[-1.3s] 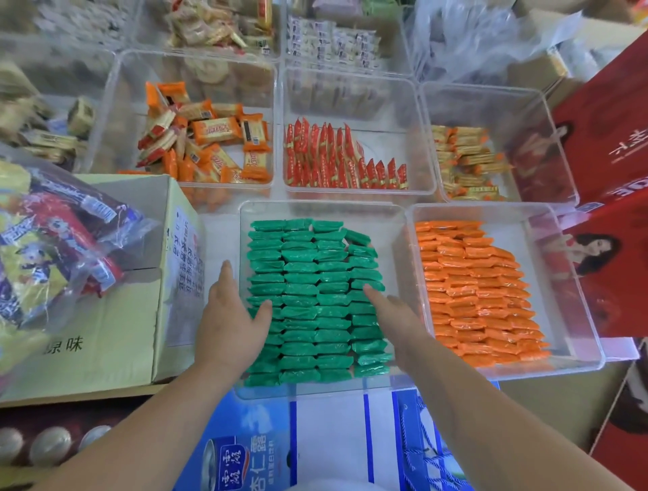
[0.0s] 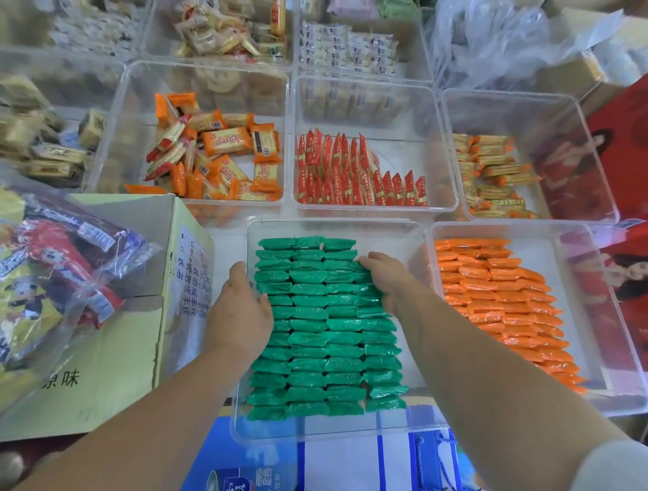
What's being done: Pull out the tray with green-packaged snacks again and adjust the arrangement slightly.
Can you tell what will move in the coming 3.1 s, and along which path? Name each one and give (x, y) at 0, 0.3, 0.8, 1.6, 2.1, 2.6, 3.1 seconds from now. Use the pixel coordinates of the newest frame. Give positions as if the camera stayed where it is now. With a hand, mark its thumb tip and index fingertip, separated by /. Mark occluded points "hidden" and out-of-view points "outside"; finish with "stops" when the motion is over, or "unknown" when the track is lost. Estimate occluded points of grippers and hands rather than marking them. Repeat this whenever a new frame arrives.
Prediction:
left hand: (260, 292)/(240, 262) (258, 293)/(241, 264) (253, 291)/(240, 264) stops
right hand: (358, 263)/(365, 258) (356, 259)/(369, 255) (394, 291)/(377, 312) (371, 317)/(375, 329) (360, 336)/(392, 360) (320, 242)/(348, 248) (318, 263)/(340, 234)

